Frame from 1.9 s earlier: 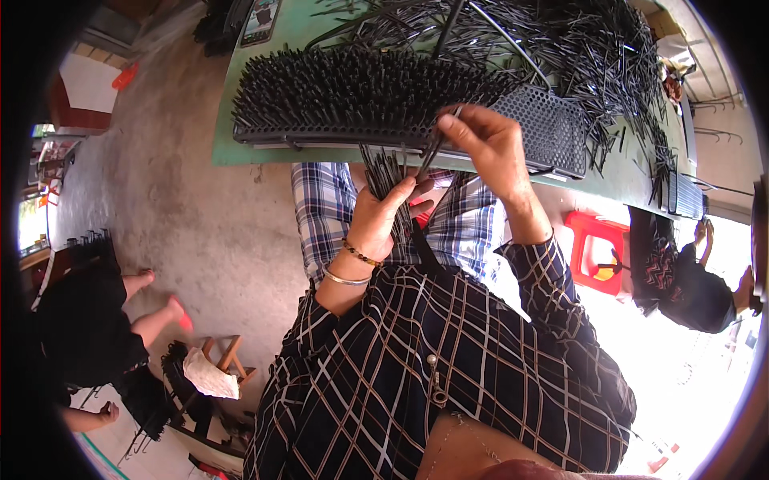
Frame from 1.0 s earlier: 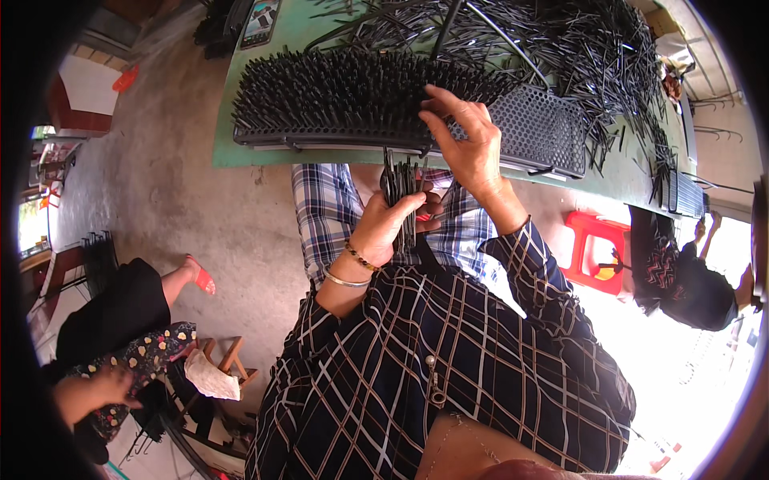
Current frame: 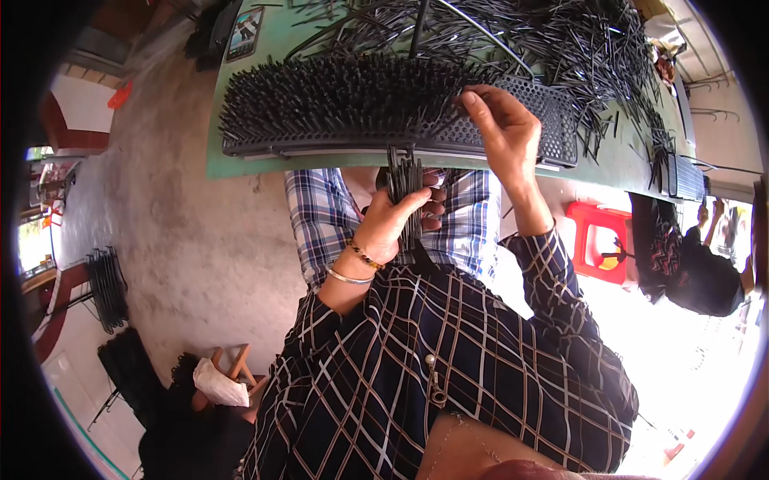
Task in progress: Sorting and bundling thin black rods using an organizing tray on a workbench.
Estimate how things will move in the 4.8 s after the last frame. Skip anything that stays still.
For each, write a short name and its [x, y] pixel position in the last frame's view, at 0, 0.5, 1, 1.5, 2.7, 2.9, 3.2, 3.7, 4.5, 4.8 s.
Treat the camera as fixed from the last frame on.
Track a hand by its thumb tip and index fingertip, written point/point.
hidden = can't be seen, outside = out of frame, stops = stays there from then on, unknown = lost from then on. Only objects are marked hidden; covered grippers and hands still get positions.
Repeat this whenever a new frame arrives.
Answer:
right hand: [463, 102]/[462, 94] [443, 104]/[443, 93] [420, 123]/[420, 105] [428, 131]/[433, 119] [438, 162]/[436, 162] [439, 162]/[438, 162] [439, 166]/[440, 167] [454, 145]/[454, 142] [454, 102]/[455, 91] [452, 104]/[451, 93]

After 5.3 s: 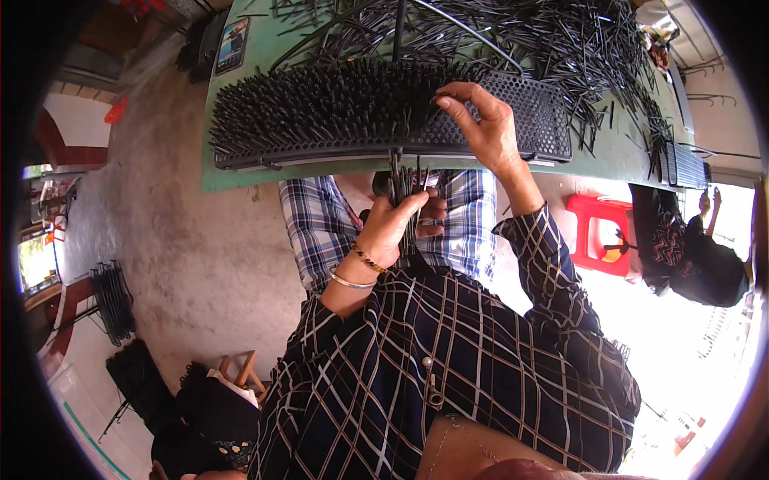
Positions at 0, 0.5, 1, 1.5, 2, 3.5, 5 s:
bundle of thin black rods: [405, 196] [405, 195] [411, 186] [443, 176] [456, 178] [462, 179] [468, 171]
left hand: [423, 192]/[435, 189] [424, 194]/[436, 189] [432, 183]/[444, 179] [466, 167]/[477, 167] [472, 168]/[482, 173] [476, 174]/[486, 175] [484, 165]/[494, 162]
right hand: [444, 102]/[443, 90] [424, 125]/[422, 109] [439, 154]/[441, 155] [489, 139]/[485, 142] [515, 64]/[517, 51] [498, 73]/[497, 52] [540, 66]/[537, 57]

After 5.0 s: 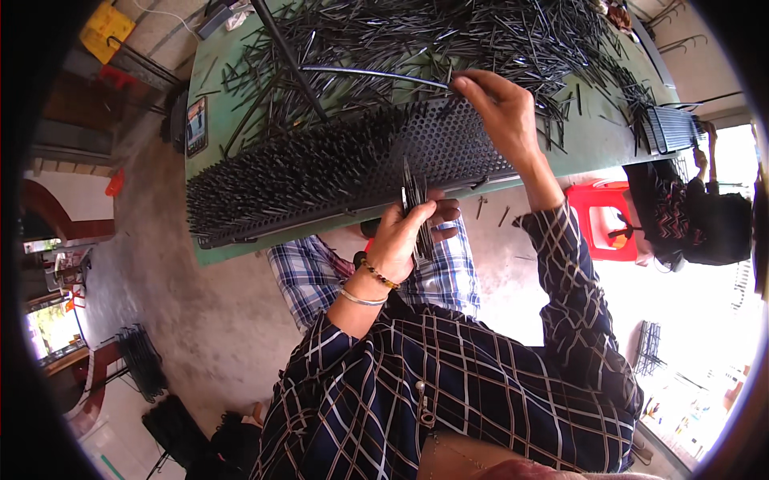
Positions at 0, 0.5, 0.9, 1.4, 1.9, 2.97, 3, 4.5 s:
left hand: [430, 202]/[443, 195] [424, 207]/[439, 205] [423, 209]/[433, 205] [424, 209]/[435, 207] [432, 206]/[442, 203] [435, 198]/[452, 197] [435, 198]/[451, 198] [439, 210]/[455, 205]
right hand: [462, 85]/[461, 75] [445, 77]/[446, 67] [439, 87]/[437, 75] [438, 94]/[436, 82] [438, 100]/[439, 88] [467, 81]/[468, 70] [464, 82]/[466, 71] [442, 145]/[439, 150]

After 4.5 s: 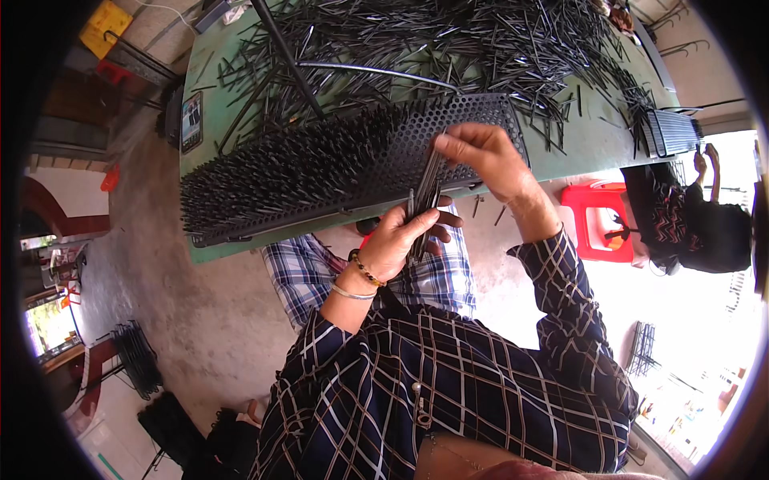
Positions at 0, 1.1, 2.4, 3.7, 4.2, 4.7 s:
left hand: [434, 210]/[450, 205] [430, 211]/[447, 208] [432, 214]/[448, 207] [421, 201]/[434, 192] [422, 208]/[435, 196] [418, 208]/[432, 196]
right hand: [438, 144]/[435, 149] [445, 92]/[451, 81] [424, 106]/[427, 88] [443, 87]/[445, 84] [439, 89]/[442, 81] [419, 103]/[419, 88]

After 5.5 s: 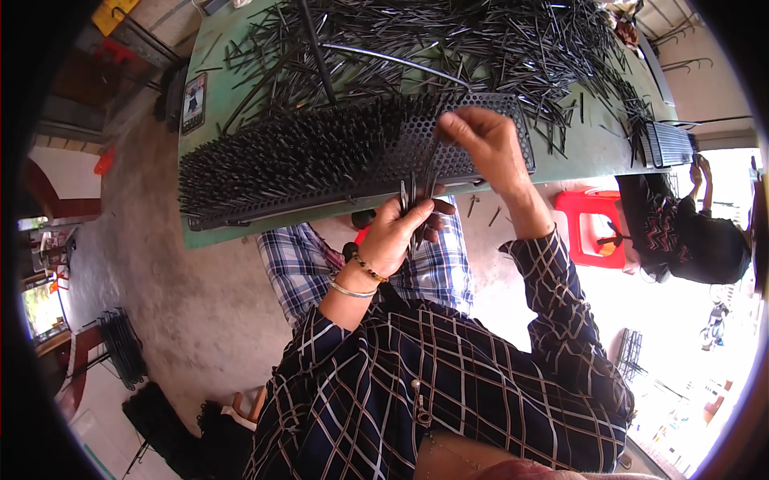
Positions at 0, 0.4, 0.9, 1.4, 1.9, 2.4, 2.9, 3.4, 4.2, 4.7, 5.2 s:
bundle of thin black rods: [413, 212] [416, 215] [414, 214] [414, 216] [415, 219] [415, 219] [418, 218] [424, 219] [422, 221] [429, 216] [428, 164]
left hand: [428, 202]/[443, 193] [428, 204]/[440, 197] [427, 203]/[441, 193] [426, 192]/[445, 185] [424, 204]/[442, 193] [423, 206]/[446, 195] [427, 207]/[449, 196] [431, 206]/[459, 197] [424, 218]/[444, 197] [430, 209]/[445, 192] [426, 204]/[430, 185]
right hand: [441, 125]/[435, 126] [436, 91]/[441, 77] [424, 106]/[432, 91] [440, 151]/[436, 147] [444, 93]/[443, 79] [430, 100]/[424, 88] [424, 116]/[419, 99] [425, 172]/[426, 178] [445, 91]/[447, 79] [435, 110]/[440, 96] [434, 139]/[431, 131]

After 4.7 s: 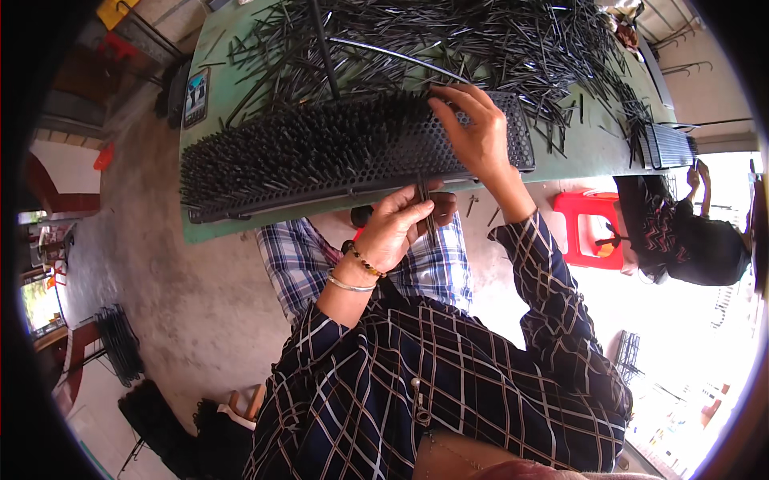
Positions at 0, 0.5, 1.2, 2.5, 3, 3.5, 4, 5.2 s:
bundle of thin black rods: [427, 210] [426, 158] hidden hidden hidden hidden hidden hidden
handful of thin black rods: hidden hidden hidden hidden hidden hidden [423, 38] [293, 18]
left hand: [427, 203]/[442, 187] [423, 199]/[427, 180] [410, 220]/[419, 202] [257, 25]/[260, 20] [406, 53]/[399, 11] [398, 59]/[393, 24] [391, 48]/[393, 31] [314, 26]/[304, 21]
right hand: [433, 106]/[437, 92] [432, 134]/[429, 127] [422, 103]/[422, 92] [461, 57]/[460, 46] [424, 45]/[427, 39] [465, 53]/[463, 48] [500, 72]/[499, 67] [518, 90]/[517, 86]

